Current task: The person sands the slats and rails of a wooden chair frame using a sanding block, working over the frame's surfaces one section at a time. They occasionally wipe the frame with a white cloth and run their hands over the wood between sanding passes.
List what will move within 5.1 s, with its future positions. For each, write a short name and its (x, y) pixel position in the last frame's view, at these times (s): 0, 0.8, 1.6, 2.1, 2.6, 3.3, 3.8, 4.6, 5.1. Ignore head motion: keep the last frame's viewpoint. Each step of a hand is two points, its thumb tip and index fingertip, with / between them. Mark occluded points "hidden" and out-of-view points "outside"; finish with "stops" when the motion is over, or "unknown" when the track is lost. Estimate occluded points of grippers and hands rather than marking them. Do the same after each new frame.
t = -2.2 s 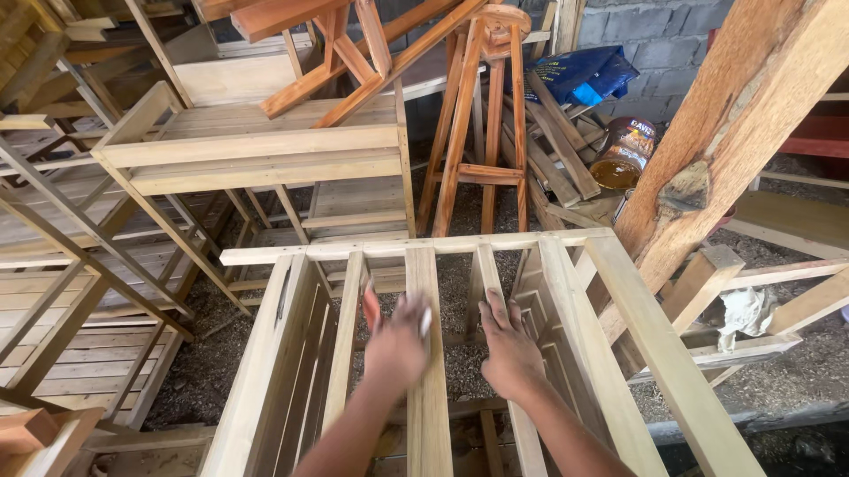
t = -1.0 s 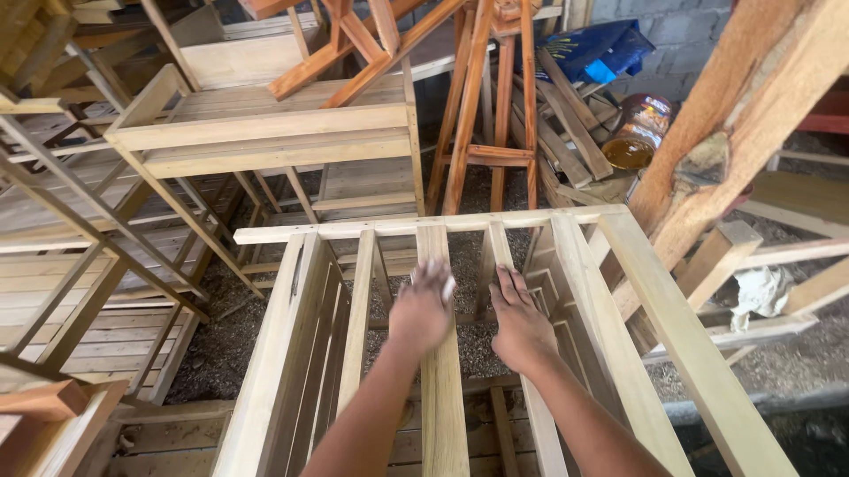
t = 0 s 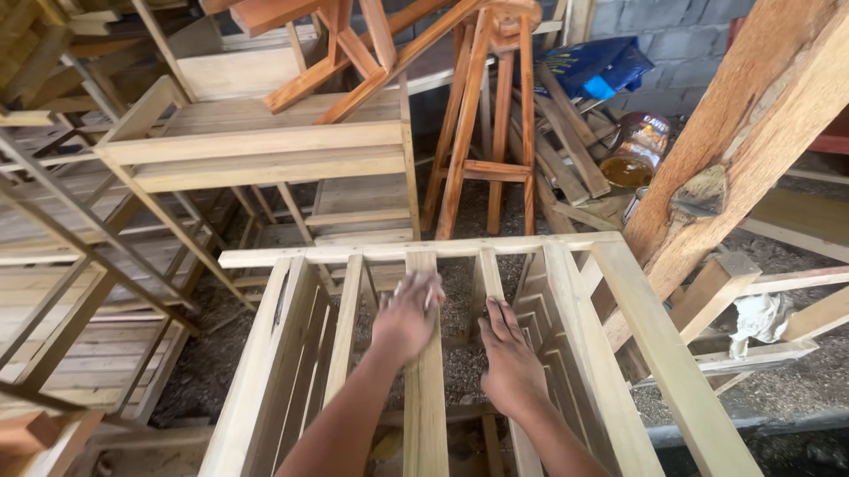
orange sandpaper with white backing: (424, 291) (437, 316) (423, 362) (429, 400) (425, 393) (428, 412) (432, 287) (418, 340) (391, 364)
left hand: (437, 293)/(433, 268) (437, 320)/(439, 287) (438, 374)/(447, 339) (444, 409)/(457, 382) (449, 417)/(462, 389) (433, 451)/(453, 409) (443, 296)/(450, 280) (453, 369)/(444, 350) (444, 371)/(441, 356)
right hand: (502, 368)/(486, 317) (505, 375)/(491, 320) (506, 380)/(494, 327) (517, 404)/(497, 342) (520, 406)/(492, 343) (518, 408)/(487, 342) (515, 413)/(489, 346) outside/(504, 425) outside/(493, 419)

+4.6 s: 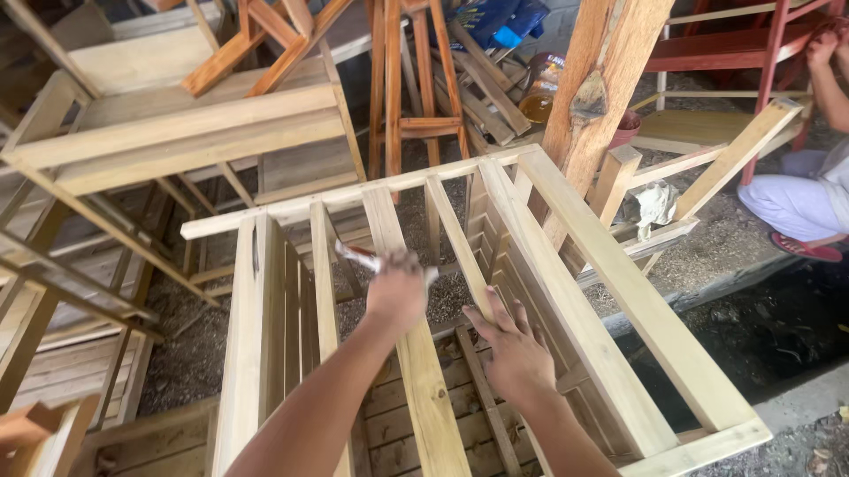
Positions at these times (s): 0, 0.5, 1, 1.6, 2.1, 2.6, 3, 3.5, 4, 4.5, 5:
orange sandpaper with white backing: (387, 265) (369, 288) (388, 302) (394, 372) (406, 411) (376, 384) (404, 362) (392, 359) (393, 373) (373, 259) (391, 333)
left hand: (421, 280)/(411, 270) (414, 284)/(410, 274) (417, 318)/(414, 291) (435, 394)/(438, 358) (443, 441)/(452, 404) (398, 327)/(375, 333) (451, 399)/(439, 360) (442, 390)/(435, 376) (446, 411)/(453, 386) (428, 245)/(421, 235) (431, 344)/(426, 326)
right hand: (493, 360)/(469, 309) (494, 351)/(460, 307) (493, 348)/(459, 304) (510, 393)/(483, 321) (509, 397)/(482, 326) (506, 390)/(480, 321) (507, 389)/(481, 324) (508, 394)/(480, 326) stops

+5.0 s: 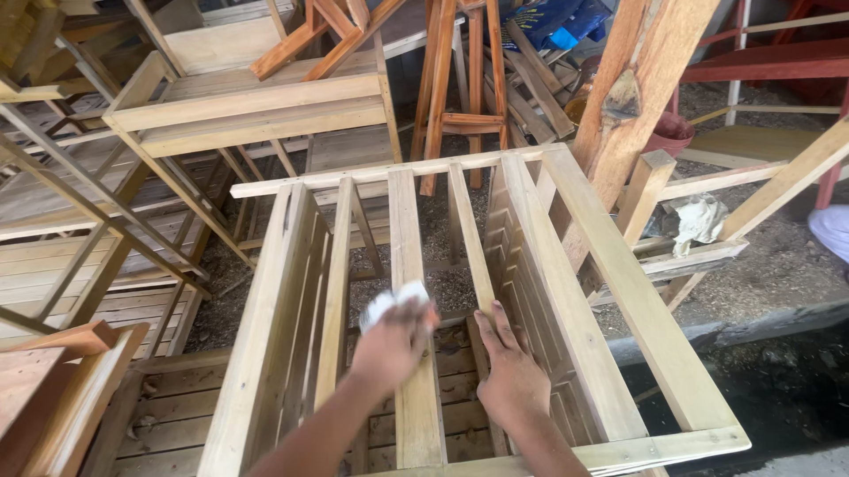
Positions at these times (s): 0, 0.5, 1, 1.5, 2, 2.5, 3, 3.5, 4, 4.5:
orange sandpaper with white backing: (395, 303) (383, 304) (390, 359) (380, 343) (398, 358) (395, 396) (451, 415) (490, 422) (270, 398) (403, 366)
torn scrap of orange and white sandpaper: hidden hidden hidden hidden hidden hidden (365, 422) (365, 436) (359, 425) (558, 343)
left hand: (429, 317)/(430, 303) (439, 302)/(443, 294) (449, 398)/(441, 378) (440, 365)/(435, 345) (442, 396)/(432, 372) (448, 428)/(442, 403) (482, 457)/(482, 432) (479, 446)/(480, 442) (231, 398)/(261, 378) (435, 390)/(434, 362)
right hand: (499, 382)/(482, 312) (500, 381)/(483, 311) (499, 378)/(480, 307) (494, 387)/(486, 325) (500, 394)/(484, 338) (495, 399)/(483, 350) (507, 361)/(496, 339) (508, 363)/(504, 344) (385, 422)/(390, 420) (544, 385)/(575, 331)

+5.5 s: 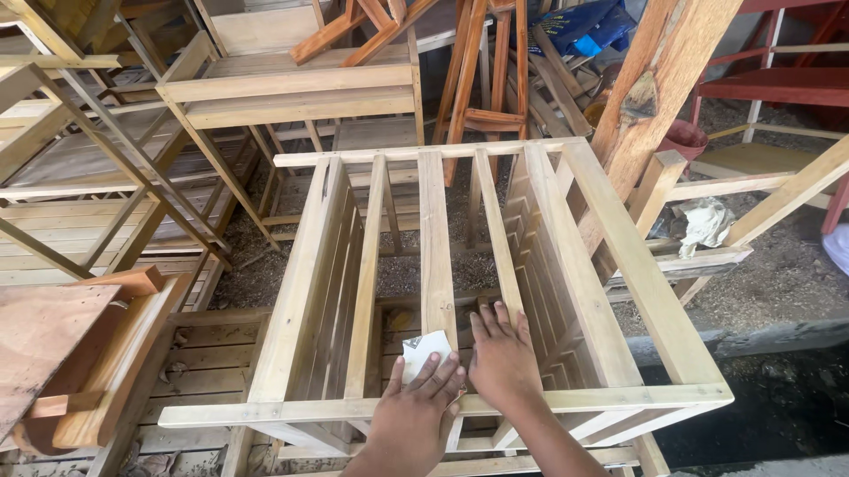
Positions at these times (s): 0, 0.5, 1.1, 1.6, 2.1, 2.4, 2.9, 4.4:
orange sandpaper with white backing: (427, 354) (429, 369) (427, 336) (414, 328) (443, 346) (442, 358) (470, 359) (460, 361)
left hand: (453, 395)/(456, 358) (454, 417)/(465, 382) (446, 371)/(452, 340) (444, 360)/(446, 330) (457, 393)/(465, 381) (452, 402)/(471, 385) (464, 408)/(473, 393) (461, 407)/(471, 396)
right hand: (479, 350)/(482, 313) (488, 350)/(484, 309) (495, 339)/(486, 301) (491, 343)/(484, 305) (496, 340)/(486, 303) (504, 339)/(488, 304) (515, 340)/(499, 302) (506, 339)/(492, 308)

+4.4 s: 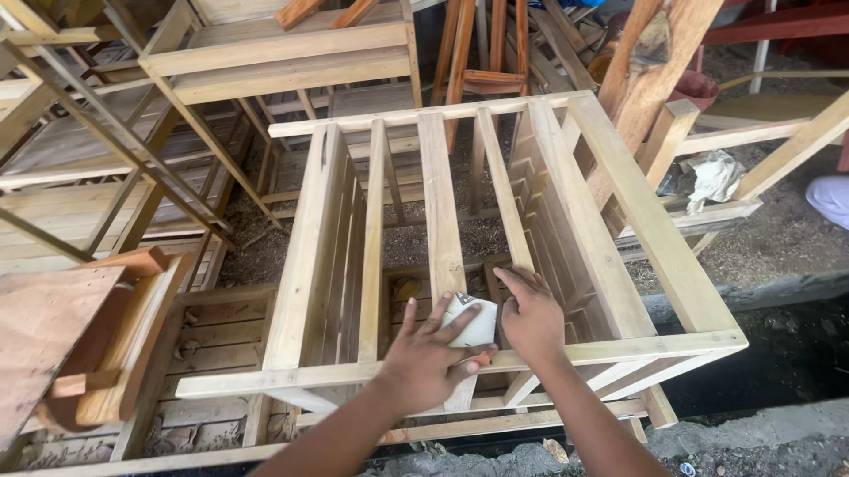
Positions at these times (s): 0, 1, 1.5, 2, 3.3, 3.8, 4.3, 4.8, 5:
orange sandpaper with white backing: (470, 322) (438, 282) (442, 304) (444, 314) (439, 196) (430, 126) (537, 305) (486, 144) (506, 253)
left hand: (472, 366)/(482, 355) (453, 312)/(448, 288) (460, 339)/(463, 315) (467, 353)/(468, 324) (460, 223)/(462, 201) (448, 133)/(448, 119) (554, 300)/(555, 276) (502, 161)/(494, 148) (528, 287)/(521, 250)
right hand: (514, 300)/(499, 269) (501, 311)/(484, 279) (492, 310)/(483, 280) (504, 271)/(494, 225) (508, 250)/(496, 206) (513, 258)/(503, 209) (550, 214)/(549, 187) stops

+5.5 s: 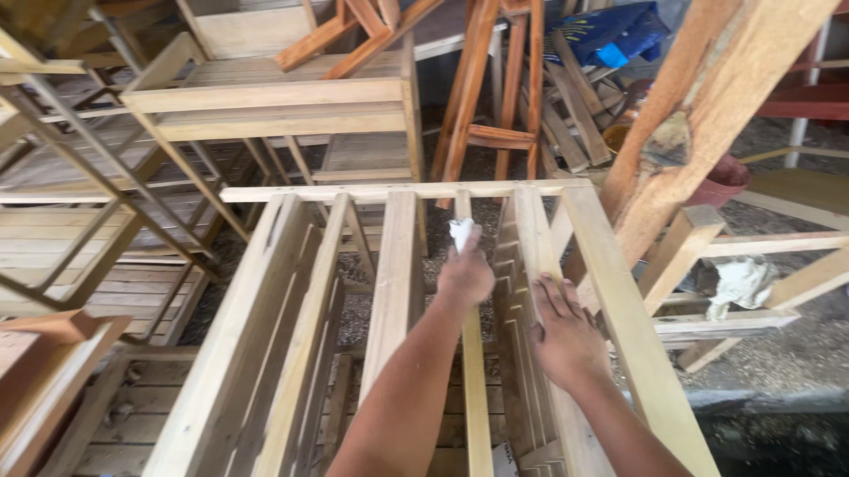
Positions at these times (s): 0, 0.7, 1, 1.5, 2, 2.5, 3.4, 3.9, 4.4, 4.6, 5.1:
orange sandpaper with white backing: (463, 235) (383, 432) (384, 328) (397, 402) (395, 352) (411, 228) (406, 261) (400, 243) (404, 245) (409, 198) (411, 210)
left hand: (479, 268)/(482, 261) (407, 446)/(398, 399) (400, 368)/(384, 330) (408, 423)/(369, 387) (430, 375)/(389, 339) (426, 226)/(388, 196) (424, 287)/(444, 283) (433, 269)/(440, 261) (430, 266)/(440, 258) (433, 209)/(439, 208) (431, 226)/(443, 217)
right hand: (539, 326)/(541, 281) (414, 342)/(418, 304) (412, 328)/(413, 300) (400, 335)/(402, 302) (445, 300)/(438, 284) (467, 323)/(475, 275) (475, 341)/(471, 276) (479, 344)/(471, 280) (481, 345)/(474, 281) stops

